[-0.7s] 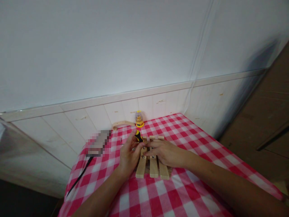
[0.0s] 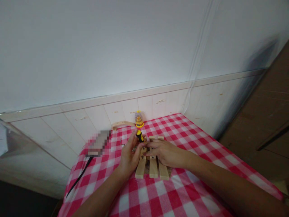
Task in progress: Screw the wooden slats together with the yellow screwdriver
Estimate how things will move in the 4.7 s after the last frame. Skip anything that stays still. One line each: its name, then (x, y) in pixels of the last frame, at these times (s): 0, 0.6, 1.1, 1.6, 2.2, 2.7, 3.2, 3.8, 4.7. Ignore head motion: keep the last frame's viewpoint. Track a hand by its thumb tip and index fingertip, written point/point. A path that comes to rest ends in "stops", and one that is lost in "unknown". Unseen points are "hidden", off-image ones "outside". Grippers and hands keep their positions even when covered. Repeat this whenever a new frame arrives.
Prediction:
yellow and black screwdriver: (140, 137) (140, 136) (139, 136) (136, 137) (139, 141) stops
left hand: (142, 143)/(136, 128) (141, 142)/(135, 128) (140, 142)/(133, 127) (139, 143)/(130, 128) (143, 146)/(134, 132) (141, 147)/(136, 134) (141, 146)/(135, 135) (141, 146)/(137, 136) (139, 147)/(135, 133)

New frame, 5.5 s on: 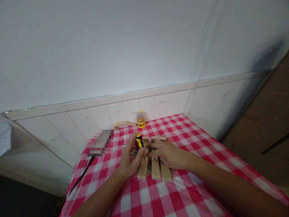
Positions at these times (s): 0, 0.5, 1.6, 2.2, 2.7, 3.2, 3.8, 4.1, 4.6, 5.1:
left hand: (142, 147)/(136, 132) (143, 147)/(137, 133) (141, 141)/(136, 134) (143, 142)/(139, 136) (143, 141)/(139, 138) (144, 142)/(141, 138) (143, 141)/(145, 140) (144, 142)/(144, 140) (142, 141)/(144, 144) (143, 143)/(144, 143)

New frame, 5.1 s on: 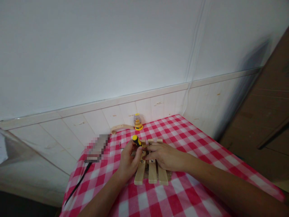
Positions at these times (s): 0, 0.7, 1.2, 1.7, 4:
yellow and black screwdriver: (137, 142) (137, 142) (137, 140) (139, 141) (142, 149)
left hand: (140, 146)/(141, 146) (141, 146)/(140, 143) (140, 144)/(141, 145) (141, 146)/(143, 144) (142, 152)/(145, 146)

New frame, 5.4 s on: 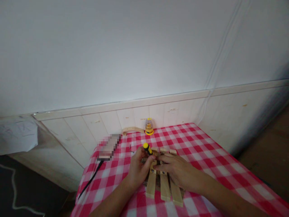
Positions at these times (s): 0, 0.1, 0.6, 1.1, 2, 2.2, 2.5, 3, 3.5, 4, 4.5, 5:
left hand: (153, 153)/(151, 152) (153, 153)/(151, 152) (154, 154)/(152, 153) (153, 153)/(155, 153) (152, 160)/(151, 157) (153, 161)/(152, 158) (153, 160)/(151, 157) (153, 159)/(151, 158) (152, 159)/(151, 157) (154, 161)/(151, 158) (151, 161)/(154, 161) (152, 157)/(152, 157)

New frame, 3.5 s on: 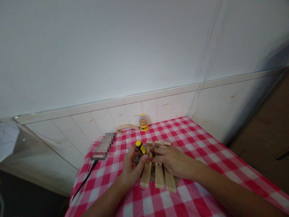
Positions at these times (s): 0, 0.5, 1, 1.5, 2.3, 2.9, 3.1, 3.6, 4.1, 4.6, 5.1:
yellow and black screwdriver: (141, 148) (142, 150) (142, 149) (144, 145) (143, 140) stops
left hand: (146, 153)/(146, 151) (149, 154)/(146, 152) (146, 155)/(149, 154) (147, 151)/(147, 151) (150, 145)/(148, 145) (147, 146)/(149, 147) (148, 146)/(149, 144) (146, 147)/(137, 132) stops

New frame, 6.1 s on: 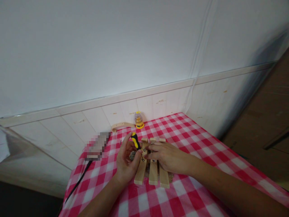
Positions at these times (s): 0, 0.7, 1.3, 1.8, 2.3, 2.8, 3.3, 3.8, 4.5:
left hand: (140, 147)/(130, 132) (140, 147)/(130, 133) (142, 148)/(134, 136) (140, 149)/(135, 136) (139, 150)/(135, 136) (141, 150)/(135, 135) (141, 148)/(133, 131) (140, 143)/(130, 130) (143, 144)/(132, 131)

